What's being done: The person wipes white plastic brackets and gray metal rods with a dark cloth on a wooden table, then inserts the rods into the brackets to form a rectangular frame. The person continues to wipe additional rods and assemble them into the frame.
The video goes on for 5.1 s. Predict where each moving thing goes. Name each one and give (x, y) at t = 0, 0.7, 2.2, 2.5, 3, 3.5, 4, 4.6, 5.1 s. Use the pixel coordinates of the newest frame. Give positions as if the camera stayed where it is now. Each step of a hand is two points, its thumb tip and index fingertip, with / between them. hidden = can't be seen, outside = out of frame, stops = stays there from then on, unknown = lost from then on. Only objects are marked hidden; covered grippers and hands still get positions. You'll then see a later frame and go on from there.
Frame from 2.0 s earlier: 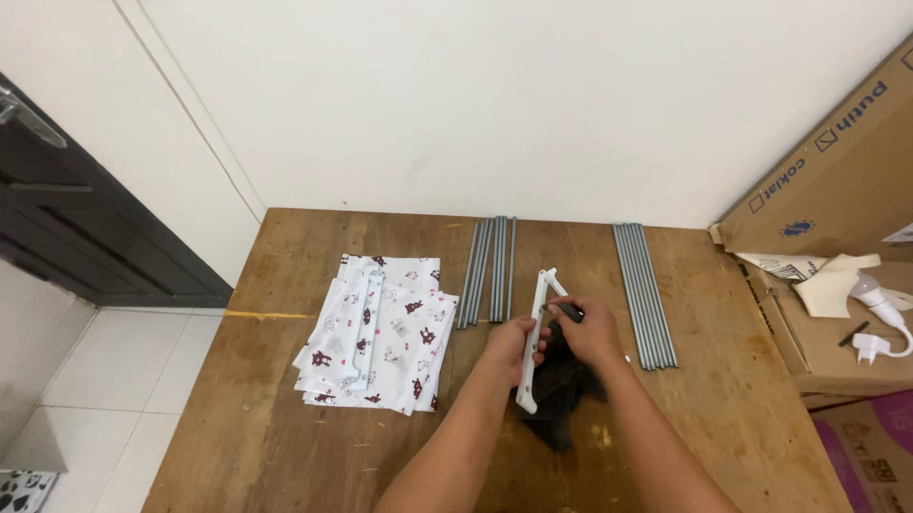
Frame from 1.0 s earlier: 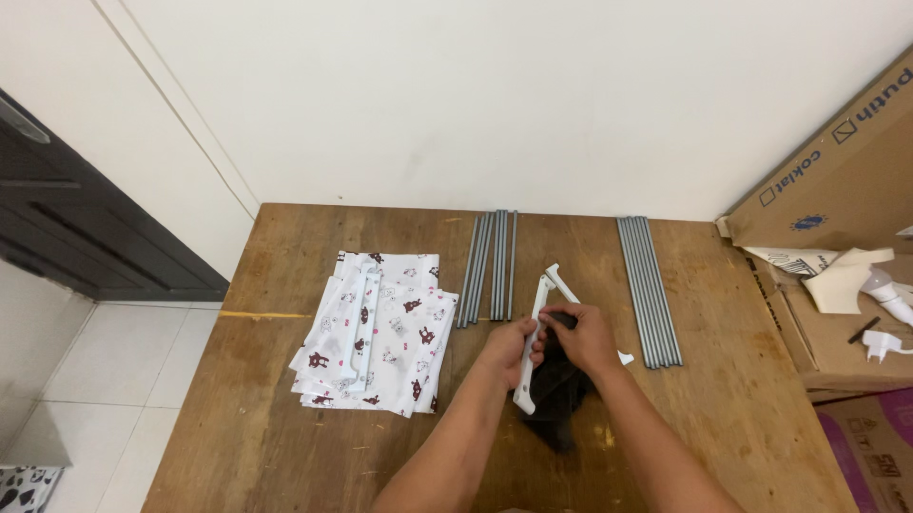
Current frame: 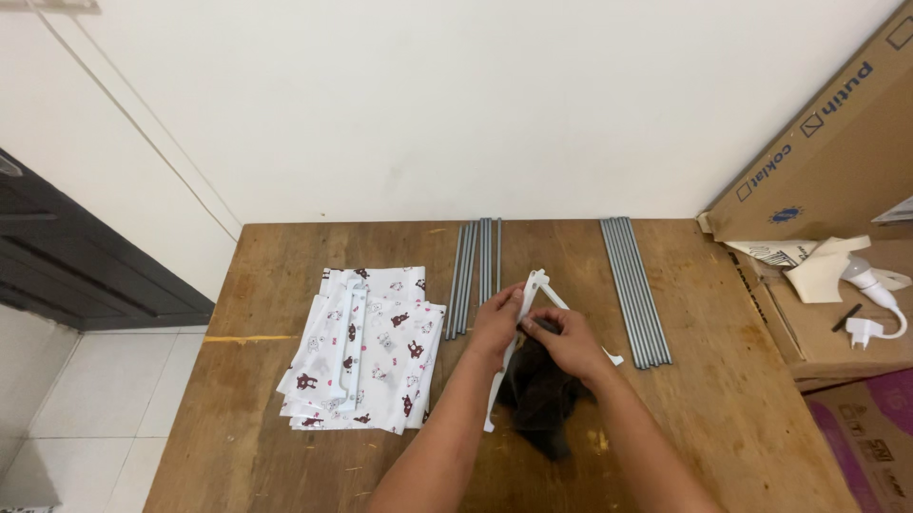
white plastic bracket: (509, 352) (511, 360) (529, 297) (531, 302) (508, 370) (530, 306) (507, 377) (514, 385) (525, 369)
left hand: (518, 292)/(528, 287) (519, 293)/(532, 295) (534, 304)/(530, 296) (537, 310)/(535, 301) (531, 311)/(535, 306) (536, 318)/(535, 304) (517, 314)/(518, 305) (518, 321)/(529, 318) (538, 316)/(547, 303)
right hand: (526, 324)/(524, 323) (533, 288)/(533, 285) (549, 289)/(551, 286) (549, 288)/(554, 283) (542, 303)/(540, 292) (546, 302)/(541, 296) (548, 303)/(541, 300) (521, 326)/(518, 319) (544, 296)/(548, 302)

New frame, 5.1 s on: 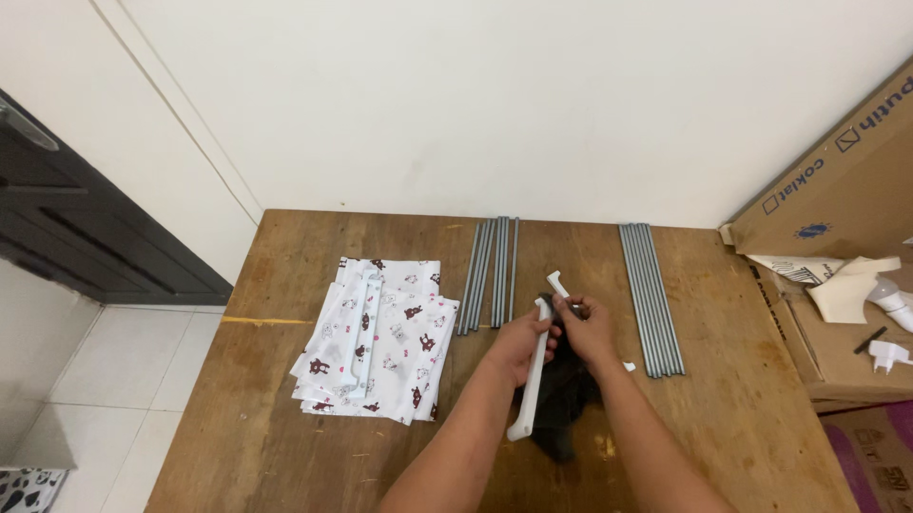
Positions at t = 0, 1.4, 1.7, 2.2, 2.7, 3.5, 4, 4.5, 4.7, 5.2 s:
white plastic bracket: (535, 370) (522, 352) (520, 354) (565, 321) (609, 286) (608, 299) stops
white plastic bracket: (562, 291) (562, 291) (562, 291) (562, 291) (674, 208) (684, 218) (566, 310) (465, 316) (465, 328) (492, 321)
dark cloth: (562, 390) (550, 397) (554, 404) (551, 408) (551, 408) (551, 408) (538, 405) (558, 349) (547, 358) (540, 355)
left hand: (550, 318)/(560, 305) (509, 305)/(527, 334) (510, 309)/(525, 325) (563, 300)/(551, 299) (584, 317)/(575, 321) (572, 314)/(566, 323) (508, 316)/(516, 320) (492, 301)/(503, 299) (517, 323)/(533, 315) (518, 316)/(523, 317)
right hand: (556, 298)/(560, 305) (530, 318)/(530, 318) (536, 337)/(531, 336) (595, 331)/(573, 348) (627, 310)/(627, 312) (592, 339)/(599, 340) (540, 389)/(564, 395) (601, 349)/(597, 339) (576, 327)/(575, 320) (542, 355)/(549, 339)

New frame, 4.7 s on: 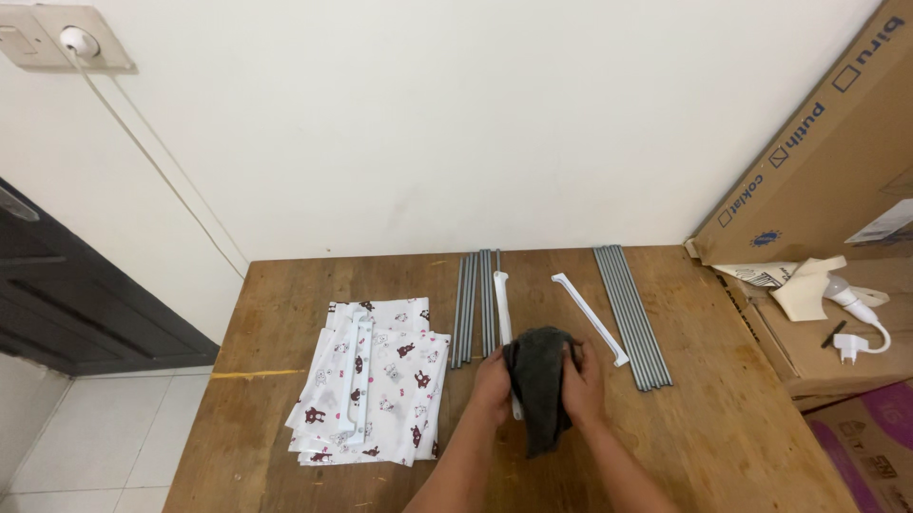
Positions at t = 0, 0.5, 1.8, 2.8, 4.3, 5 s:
white plastic bracket: (506, 339) (495, 345) (528, 349) (564, 357) (549, 357) (549, 356)
dark cloth: (541, 382) (534, 379) (541, 384) (530, 355) (540, 377) (530, 362)
left hand: (510, 349)/(524, 340) (510, 342)/(515, 343) (526, 341)/(543, 341) (564, 352)/(562, 339) (533, 341)/(554, 357) (550, 350)/(554, 336)
right hand: (567, 348)/(565, 341) (537, 379)/(542, 362) (538, 323)/(545, 337) (574, 297)/(572, 320) (552, 308)/(555, 314) (561, 307)/(563, 312)

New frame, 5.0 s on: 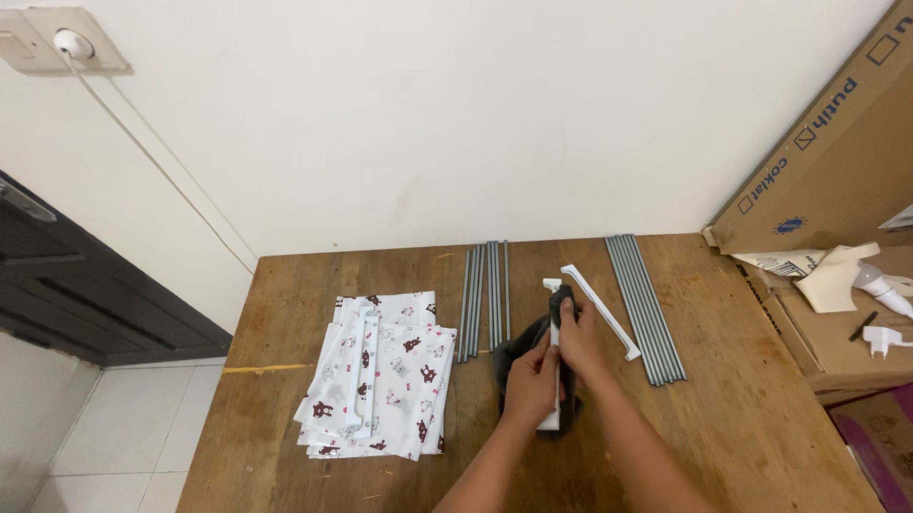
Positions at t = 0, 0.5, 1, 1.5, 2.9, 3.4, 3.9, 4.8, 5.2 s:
white plastic bracket: (553, 353) (548, 349) (548, 344) (548, 340) (556, 344) (544, 336) (502, 324) (523, 300) (511, 290)
dark cloth: (539, 356) (548, 370) (549, 374) (552, 390) (555, 387) (554, 396) (531, 413) (533, 407) (535, 407)
left hand: (555, 347)/(559, 332) (547, 339)/(550, 323) (545, 336)/(553, 324) (543, 326)/(556, 329) (549, 342)/(559, 333) (537, 333)/(543, 329) (514, 319)/(518, 338) (546, 332)/(540, 336) (545, 319)/(542, 318)
right hand: (567, 301)/(570, 306) (569, 291)/(550, 315) (558, 289)/(542, 318) (546, 307)/(538, 341) (560, 304)/(559, 325) (549, 313)/(540, 324) (535, 344)/(529, 358) (560, 329)/(564, 355) (544, 345)/(547, 335)

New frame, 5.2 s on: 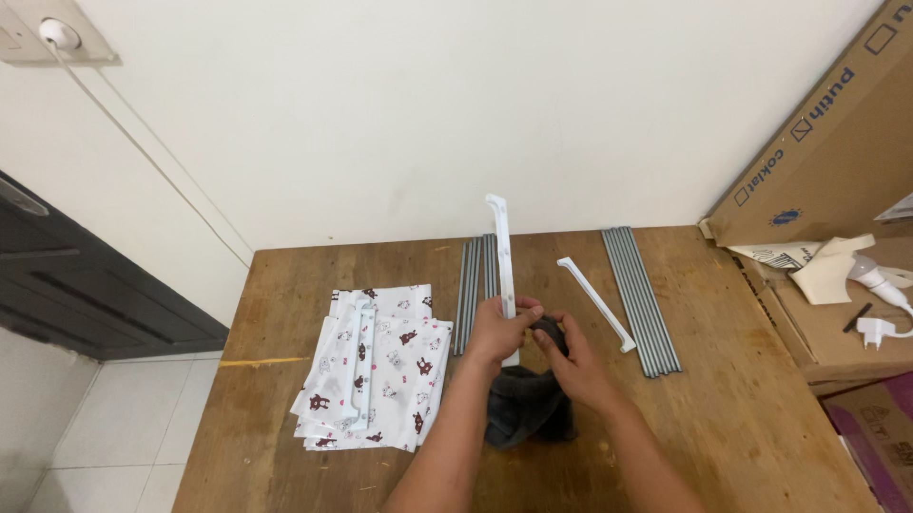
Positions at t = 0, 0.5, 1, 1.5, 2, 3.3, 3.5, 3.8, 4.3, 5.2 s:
white plastic bracket: (506, 281) (514, 280) (526, 273) (524, 280) (482, 291) (478, 292) (472, 297) (475, 308) (479, 301) (482, 296)
left hand: (540, 309)/(537, 309) (538, 328)/(537, 322) (543, 318)/(545, 314) (534, 312)/(529, 332) (471, 276)/(491, 311) (470, 280)/(487, 313) (463, 281)/(482, 313) (469, 294)/(485, 322) (487, 301)/(496, 313) (487, 307)/(498, 310)
right hand: (539, 334)/(542, 325) (553, 316)/(552, 339) (556, 313)/(564, 341) (541, 327)/(538, 308) (527, 337)/(526, 331) (508, 354)/(505, 345) (507, 360)/(503, 349) (506, 367)/(502, 360) (518, 357)/(517, 354) (516, 364)/(515, 360)

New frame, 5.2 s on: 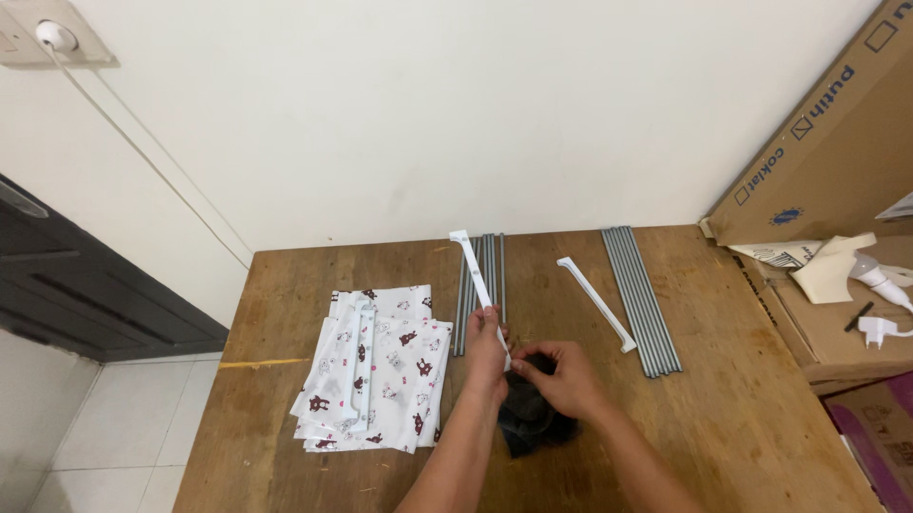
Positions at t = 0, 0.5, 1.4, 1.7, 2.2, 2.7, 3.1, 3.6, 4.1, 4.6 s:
white plastic bracket: (484, 299) (525, 314) (551, 331) (555, 314) (565, 336) (565, 342) (544, 333) (560, 341) (570, 341) (546, 329)
dark cloth: (534, 410) (546, 403) (547, 391) (537, 380) (535, 329) (541, 329) (532, 360) (563, 352) (552, 342) (554, 372)
left hand: (489, 310)/(500, 313) (523, 316)/(540, 320) (547, 335)/(562, 337) (553, 322)/(565, 311) (569, 342)/(574, 322) (570, 360)/(571, 338) (532, 334)/(554, 342) (558, 359)/(555, 364) (568, 352)/(576, 351) (530, 338)/(548, 348)
right hand: (519, 368)/(518, 364) (560, 313)/(554, 317) (573, 310)/(571, 303) (565, 319)/(546, 329) (580, 286)/(563, 294) (594, 278)/(567, 294) (557, 308)/(538, 329) (592, 283)/(576, 287) (593, 282)/(576, 294) (555, 308)/(544, 323)

